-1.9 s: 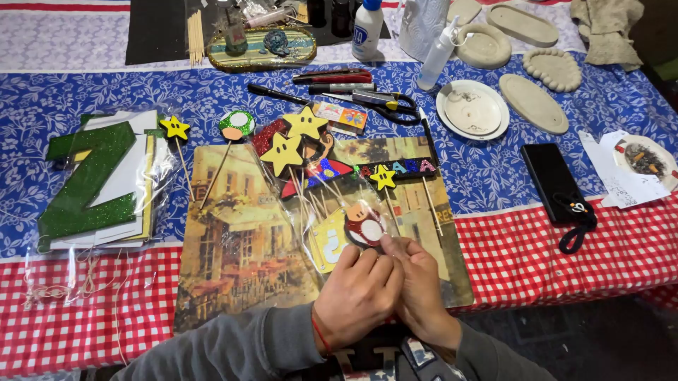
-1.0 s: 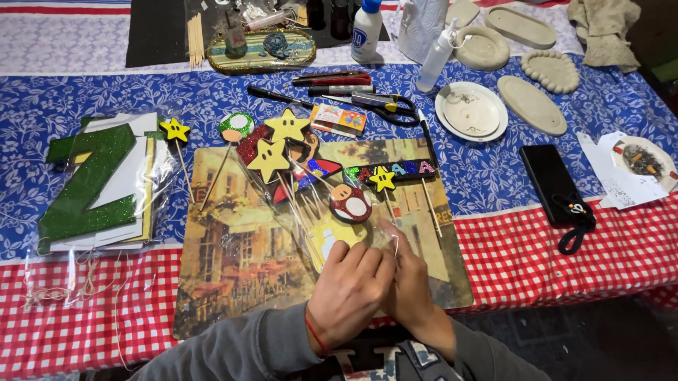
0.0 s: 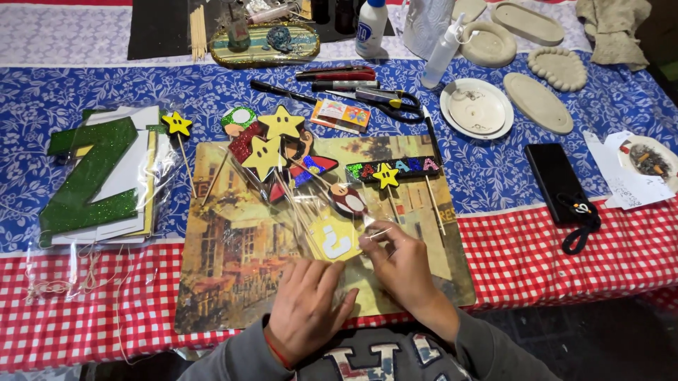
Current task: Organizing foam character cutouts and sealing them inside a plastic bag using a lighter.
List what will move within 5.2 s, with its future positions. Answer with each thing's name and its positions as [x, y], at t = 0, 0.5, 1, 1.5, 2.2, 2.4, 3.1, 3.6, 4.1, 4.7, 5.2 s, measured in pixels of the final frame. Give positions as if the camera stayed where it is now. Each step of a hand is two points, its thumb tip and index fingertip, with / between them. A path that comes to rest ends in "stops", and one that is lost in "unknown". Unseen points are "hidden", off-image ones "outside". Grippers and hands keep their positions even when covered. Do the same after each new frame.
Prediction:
clear plastic bag of Mario foam cutouts: [303, 195] [299, 198] [300, 212] [301, 215] [294, 219] [294, 218] [295, 217] [290, 213] [282, 207] [268, 202] [269, 203]
red mushroom foam topper: [347, 200] [347, 198] [347, 201] [350, 208] [352, 221] [352, 218] [352, 207] [350, 206] [332, 199] [305, 217] [305, 213]
yellow question-block foam topper: [334, 238] [337, 236] [354, 248] [384, 258] [408, 281] [385, 277] [372, 254] [333, 241] [307, 233] [265, 236] [265, 237]
left hand: [353, 293]/[342, 263] [349, 296]/[314, 241] [282, 244]/[258, 220] [245, 209]/[240, 197] [270, 215]/[271, 207] [276, 222]/[277, 211] [293, 239]/[284, 219] [323, 252]/[312, 228] [307, 245]/[305, 234] [321, 287]/[298, 242] [336, 291]/[338, 235]
right hand: [364, 242]/[368, 229] [362, 242]/[363, 229] [378, 247]/[373, 231] [414, 246]/[400, 232] [436, 268]/[425, 259] [412, 269]/[406, 260] [395, 245]/[397, 240] [351, 263]/[363, 234] [352, 271]/[348, 249] [398, 175]/[399, 150] [380, 187]/[372, 157]

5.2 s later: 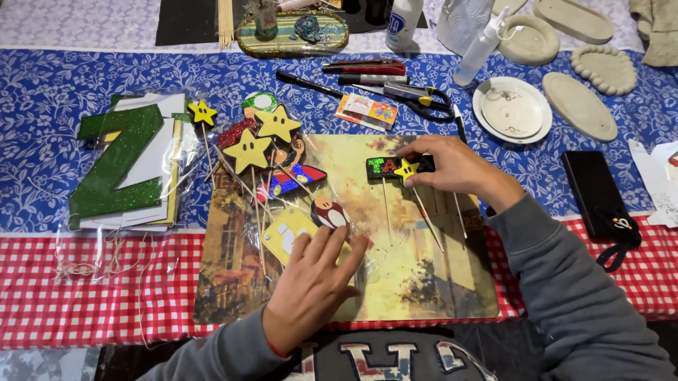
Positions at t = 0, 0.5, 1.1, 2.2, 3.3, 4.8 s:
clear plastic bag of Mario foam cutouts: [293, 199] [293, 201] [303, 205] [335, 209] [340, 209] [332, 203]
red mushroom foam topper: [329, 212] [326, 218] [343, 207] [377, 217] stops
yellow question-block foam topper: [288, 234] [285, 239] [306, 232] [348, 245] stops
small yellow star foam topper: [407, 169] [408, 175] [495, 241] [392, 248] [353, 248] [357, 243]
left hand: [357, 293]/[362, 236] [345, 272]/[352, 249] [368, 255]/[370, 247] [438, 297]/[443, 268] [438, 291]/[442, 260] [238, 131]/[227, 140]
right hand: [406, 187]/[399, 155] [407, 181]/[401, 158] [507, 243]/[502, 226] [420, 272]/[414, 266] [386, 273]/[380, 257] [447, 267]/[442, 258]

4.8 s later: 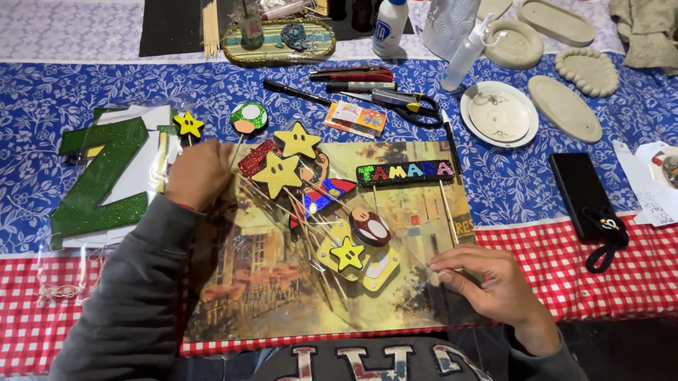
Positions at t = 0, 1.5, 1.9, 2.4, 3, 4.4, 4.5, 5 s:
clear plastic bag of Mario foam cutouts: [323, 215] [323, 215] [323, 215] [331, 220] [337, 225] stops
green mushroom foam topper: [249, 117] [478, 248] [521, 281] [560, 359] hidden [391, 258] [392, 262] [410, 246]
left hand: [227, 144]/[217, 153] [347, 243]/[345, 237] [416, 245]/[397, 219] [425, 283]/[420, 275] [454, 295]/[442, 284] [448, 289]/[440, 279] stops
right hand: [440, 275]/[434, 267] [511, 252]/[481, 228] [550, 277]/[537, 264] [591, 355]/[581, 340] [465, 287]/[457, 277] [449, 281]/[437, 275] [455, 276]/[439, 271] [451, 274]/[439, 257]

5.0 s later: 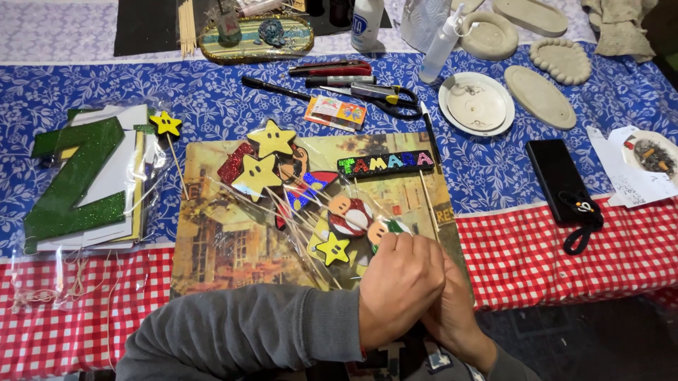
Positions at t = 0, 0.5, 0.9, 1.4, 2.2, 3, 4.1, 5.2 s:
clear plastic bag of Mario foam cutouts: [309, 212] [302, 209] [305, 209] [301, 204] [294, 198] [294, 201] [290, 207] [295, 201]
red mushroom foam topper: [349, 215] [329, 202] [332, 202] [327, 196] [321, 189] [322, 193] [312, 193] [318, 189]
yellow question-block foam topper: [326, 241] hidden hidden hidden hidden hidden [312, 231] [316, 224]
small yellow star foam topper: [334, 249] [323, 244] [327, 246] [322, 237] [318, 231] [317, 232] [308, 231] [314, 227]
green mushroom foam topper: [386, 233] [362, 225] [368, 234] [365, 217] [362, 204] [360, 210] [359, 209] [357, 205]
small yellow star foam topper: [165, 124] [165, 124] [165, 124] [165, 124] [165, 124] [165, 124] [211, 70] [438, 271]
left hand: [426, 273]/[419, 260] [428, 260]/[415, 251] [421, 266]/[415, 252] [411, 262]/[411, 246] [414, 251]/[412, 235] [407, 253]/[404, 239] [190, 130]/[192, 132] [369, 263]/[366, 258]
right hand: [429, 260]/[417, 245] [397, 271]/[405, 252] [425, 259]/[401, 254] [399, 259]/[380, 248] [390, 244]/[393, 244] [385, 249]/[393, 246] [448, 228]/[445, 228] [452, 270]/[447, 264]

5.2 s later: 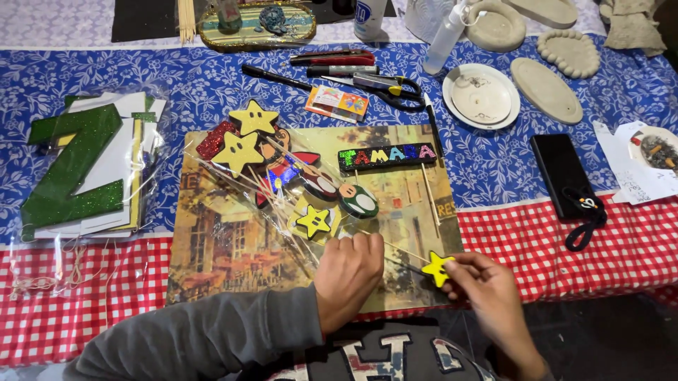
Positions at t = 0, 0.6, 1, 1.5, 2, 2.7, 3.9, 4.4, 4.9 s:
clear plastic bag of Mario foam cutouts: [295, 195] [292, 193] [284, 190] [279, 189] [277, 190] [275, 197] [275, 214] [277, 219] [280, 220]
red mushroom foam topper: [319, 183] [318, 184] [306, 179] [302, 179] [300, 179] [302, 184] [303, 199] [308, 207] [312, 208]
yellow question-block foam topper: [316, 218] hidden hidden hidden hidden hidden hidden [309, 247] [311, 244]
small yellow star foam topper: [314, 221] [312, 223] [300, 218] [296, 218] [294, 216] [301, 221] [310, 238] [314, 247] [318, 247]
green mushroom foam topper: [358, 200] [357, 201] [345, 198] [341, 200] [340, 198] [343, 197] [347, 211] [350, 222] [355, 221]
small yellow star foam topper: [439, 268] [460, 266] [452, 265] [446, 268] [417, 258] [398, 243] [430, 251] [374, 242] [345, 242]
left hand: [369, 259]/[365, 255] [370, 244]/[366, 240] [351, 242]/[358, 215] [343, 261]/[345, 248] [359, 260]/[360, 250] [362, 246]/[360, 237] [377, 258]/[373, 250] [390, 278]/[383, 267] [396, 282]/[389, 262]
right hand: [453, 268]/[448, 261] [477, 263]/[472, 259] [468, 262]/[460, 257] [459, 264]/[455, 261] [428, 258]/[425, 257] [414, 240]/[410, 241] [446, 253]/[444, 250] [398, 262]/[397, 256] [378, 254]/[369, 250]

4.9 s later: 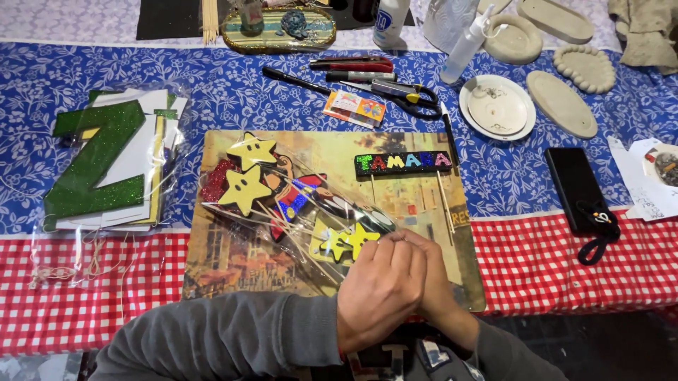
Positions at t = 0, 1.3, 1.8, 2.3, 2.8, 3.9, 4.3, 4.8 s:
clear plastic bag of Mario foam cutouts: [301, 214] [302, 210] [298, 210] [295, 221] [292, 233] [288, 231] [285, 229] [283, 235]
red mushroom foam topper: [333, 204] [335, 206] [334, 204] [325, 213] [322, 222] [325, 224] [324, 220] hidden
small yellow star foam topper: [336, 242] [317, 233] [316, 233] [315, 249] [315, 258] [318, 255] [315, 251] [309, 253]
green mushroom foam topper: [373, 219] [374, 229] [371, 226] [360, 218] [349, 223] [350, 224] [347, 219] [347, 227]
small yellow star foam topper: [360, 240] [333, 254] [332, 253] [338, 264] [337, 273] [337, 266] [336, 264] [333, 271]
left hand: [412, 280]/[407, 260] [407, 285]/[401, 266] [405, 281]/[400, 275] [411, 291]/[406, 284] [412, 289]/[406, 277] [365, 313]/[384, 279] [361, 315]/[374, 289] [372, 324]/[378, 313]
right hand: [393, 253]/[384, 248] [403, 253]/[407, 234] [399, 247]/[391, 219] [389, 237]/[396, 225] [378, 245]/[381, 233] [385, 246]/[382, 226] [384, 243]/[380, 226] [384, 275]/[372, 239]

